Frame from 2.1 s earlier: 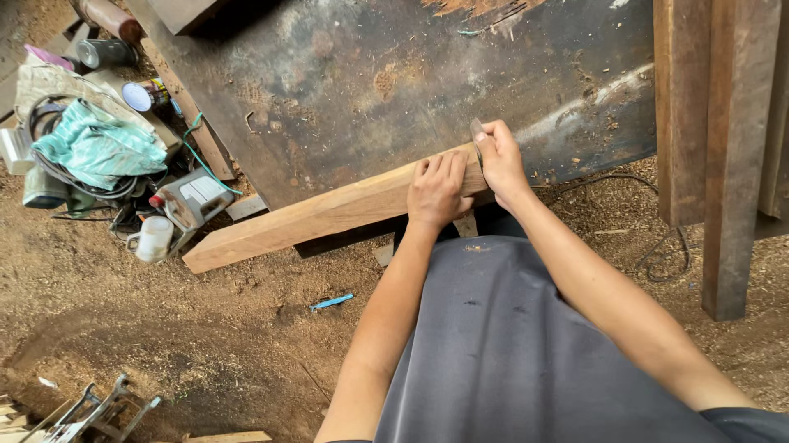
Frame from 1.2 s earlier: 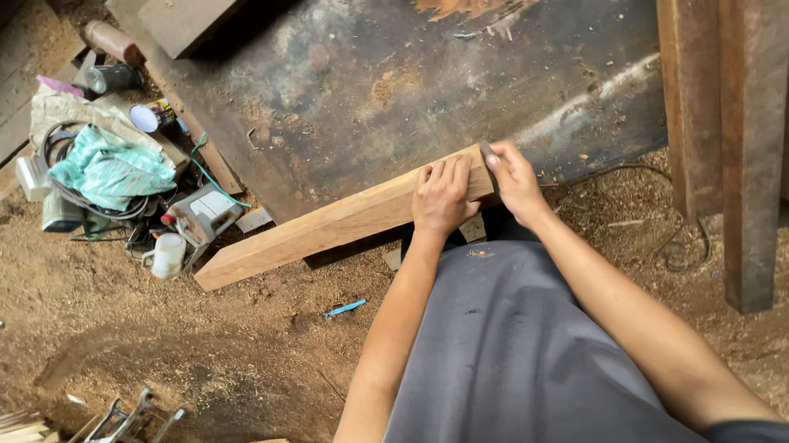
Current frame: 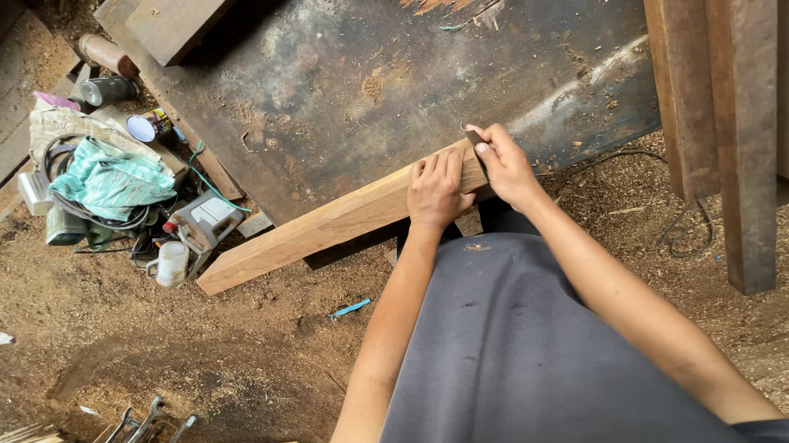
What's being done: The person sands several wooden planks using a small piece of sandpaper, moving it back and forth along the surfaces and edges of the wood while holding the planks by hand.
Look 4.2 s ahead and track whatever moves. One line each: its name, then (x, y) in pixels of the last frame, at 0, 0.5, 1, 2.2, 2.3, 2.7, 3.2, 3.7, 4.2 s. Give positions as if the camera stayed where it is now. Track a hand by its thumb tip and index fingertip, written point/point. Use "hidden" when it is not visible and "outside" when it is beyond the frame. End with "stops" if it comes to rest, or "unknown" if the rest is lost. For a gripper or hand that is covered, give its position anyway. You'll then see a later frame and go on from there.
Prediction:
light wooden plank: (345, 219) (342, 218) (335, 218) (344, 215) (343, 209) (335, 211) (345, 199) (344, 182) (344, 196)
small piece of sandpaper: (475, 139) (486, 155) (473, 136) (470, 119) (464, 117) (464, 156) (448, 164) (411, 157) (461, 155)
left hand: (466, 189)/(457, 151) (465, 186)/(457, 149) (466, 187)/(460, 148) (485, 173)/(464, 122) (479, 181)/(444, 127) (405, 207)/(379, 164) (397, 191)/(383, 151) (398, 177)/(379, 133) (402, 189)/(383, 142)
right hand: (480, 147)/(479, 148) (485, 154)/(481, 154) (484, 150)/(481, 152) (480, 123)/(482, 125) (480, 134)/(478, 122) (473, 176)/(476, 170) (446, 178)/(437, 159) (421, 179)/(415, 162) (461, 166)/(457, 140)

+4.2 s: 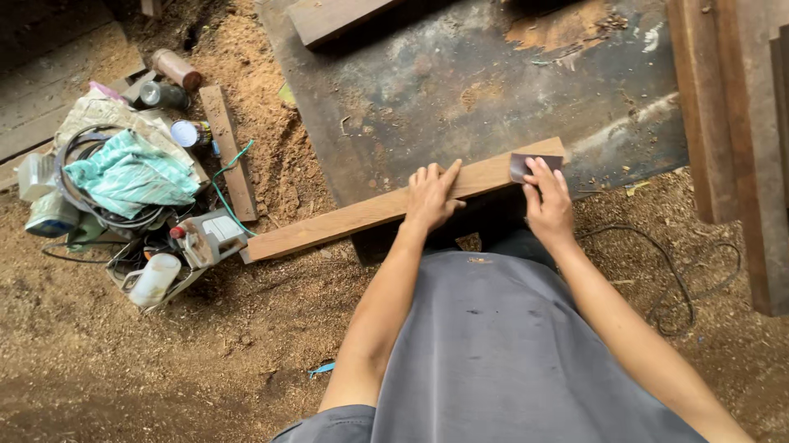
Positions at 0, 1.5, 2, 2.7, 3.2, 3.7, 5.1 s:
light wooden plank: (406, 202) (451, 176) (471, 204) (466, 204) (463, 206) (452, 211) (548, 202)
small piece of sandpaper: (533, 167) (586, 141) (588, 156) (554, 163) (495, 125) (616, 32) (616, 32)
left hand: (461, 202)/(456, 157) (492, 193)/(492, 132) (508, 216)/(509, 162) (514, 222)/(491, 165) (475, 246)/(445, 184) (442, 245)/(432, 187) (532, 218)/(577, 165)
right hand: (526, 181)/(528, 158) (573, 160)/(574, 154) (571, 178)/(571, 175) (539, 182)/(537, 179) (485, 155)/(481, 141) (480, 238)/(456, 180) (565, 242)/(600, 173)

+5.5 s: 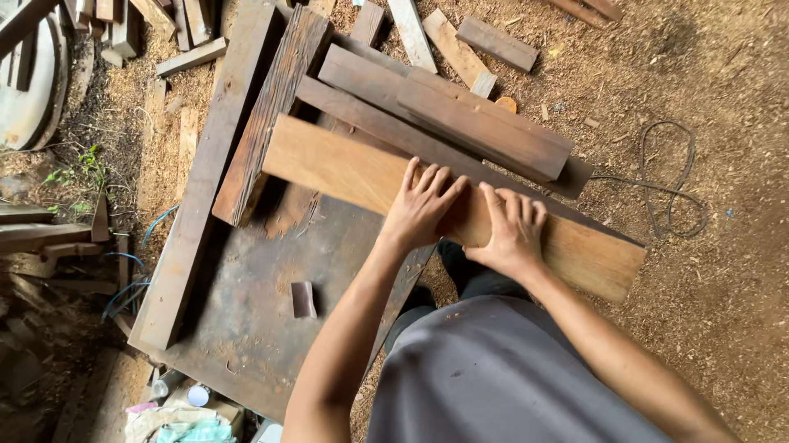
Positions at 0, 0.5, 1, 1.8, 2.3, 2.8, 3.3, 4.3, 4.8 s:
light wooden plank: (450, 207) (471, 151) (466, 139) (440, 148) (437, 163) (433, 170) stops
long grey-brown wooden plank: (207, 172) (207, 172) (207, 172) (207, 172) (207, 172) (207, 172) (207, 172) (284, 152) (285, 183)
left hand: (439, 232)/(465, 175) (448, 161)/(482, 119) (444, 163)/(481, 110) (425, 175)/(467, 126) (426, 183)/(460, 146) (423, 200)/(404, 168) (305, 218)/(270, 203) (272, 202)/(230, 191) (268, 234)/(227, 229)
right hand: (470, 252)/(485, 183) (468, 190)/(499, 130) (471, 186)/(499, 119) (450, 194)/(482, 136) (448, 212)/(476, 154) (443, 219)/(446, 178) (328, 201)/(306, 176) (273, 182)/(239, 177) (273, 214)/(230, 212)

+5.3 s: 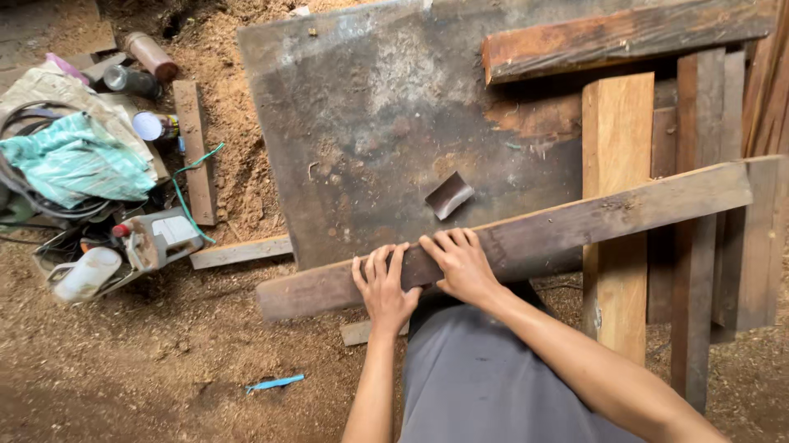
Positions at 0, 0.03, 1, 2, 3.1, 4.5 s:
small piece of sandpaper: (450, 196) (450, 196) (452, 201) (479, 256) (433, 276) (392, 257)
long grey-brown wooden plank: (512, 244) (511, 250) (514, 267) (544, 291) (466, 288) (430, 277)
left hand: (416, 288)/(404, 247) (415, 287)/(405, 247) (418, 281)/(414, 242) (429, 285)/(412, 254) (385, 295)/(382, 269) (364, 292)/(355, 272)
right hand: (439, 282)/(423, 238) (439, 282)/(423, 239) (471, 216)/(456, 186) (470, 261)/(469, 241) (454, 260)/(458, 243) (409, 246)/(415, 242)

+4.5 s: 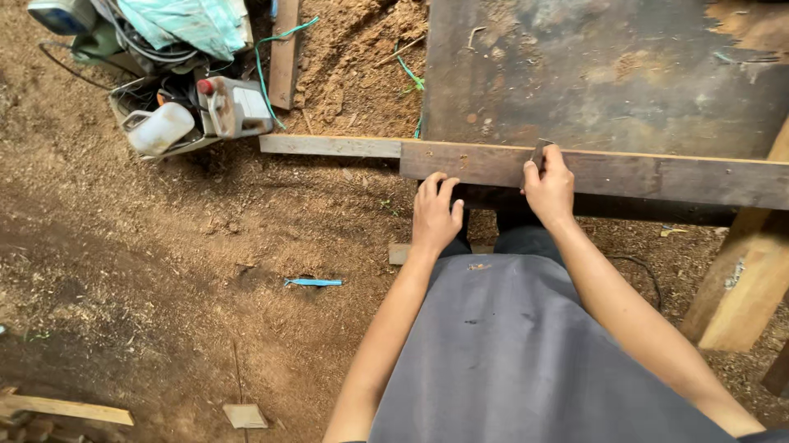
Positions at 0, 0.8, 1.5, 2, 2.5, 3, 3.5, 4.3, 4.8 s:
small piece of sandpaper: (539, 158) (488, 167) (451, 162) (463, 161) (446, 168) (527, 174) (590, 189) (577, 195) (584, 189)
long grey-brown wooden plank: (616, 175) (596, 177) (590, 174) (551, 172) (628, 190) (666, 190) (627, 185) (577, 180) (573, 176)
left hand: (460, 203)/(455, 180) (451, 201)/(443, 173) (424, 197)/(410, 175) (395, 200)/(388, 178) (423, 187)/(420, 162) (505, 196)/(520, 141) (510, 197)/(537, 149) (509, 204)/(539, 140) (513, 196)/(542, 148)
right hand: (528, 161)/(535, 158) (492, 167)/(494, 152) (455, 163)/(456, 150) (471, 161)/(470, 151) (457, 173)/(462, 150) (537, 174)/(547, 161) (593, 191)/(601, 191) (581, 197)/(588, 183) (579, 197)/(586, 188)

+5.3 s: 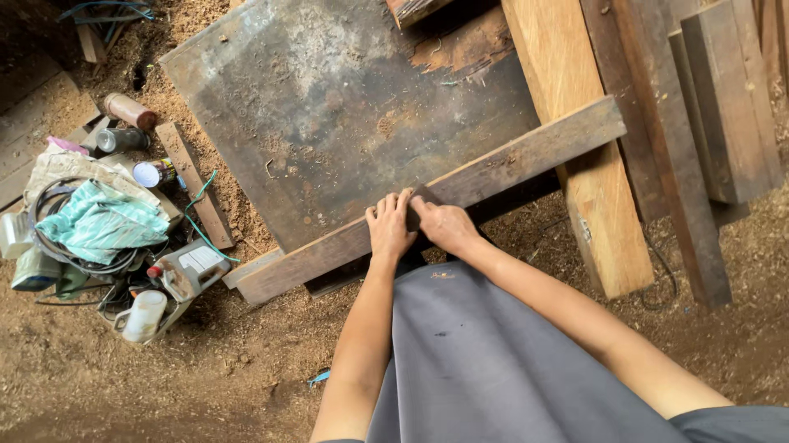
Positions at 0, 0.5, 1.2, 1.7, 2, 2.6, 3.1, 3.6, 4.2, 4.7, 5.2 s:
small piece of sandpaper: (423, 201) (450, 178) (438, 203) (453, 183) (448, 203) (448, 198) (479, 188) (504, 158) (530, 142) (541, 174) (566, 130)
long grey-brown wooden plank: (438, 197) (422, 208) (407, 219) (408, 214) (406, 213) (408, 210) (407, 215) stops
left hand: (415, 230)/(409, 188) (401, 239)/(397, 195) (430, 231)/(423, 183) (429, 229)/(422, 180) (427, 228)/(420, 179) (443, 221)/(428, 168) (476, 210)/(456, 157) (480, 219)/(459, 162) (490, 214)/(470, 156) stops
right hand: (424, 217)/(421, 206) (449, 196)/(448, 177) (457, 204)/(449, 190) (455, 201)/(453, 180) (461, 211)/(449, 196) (466, 204)/(450, 195) (495, 195)/(481, 188) (513, 170)/(498, 158) (530, 157)/(517, 140) (542, 186)/(535, 173) (566, 142)/(558, 132)

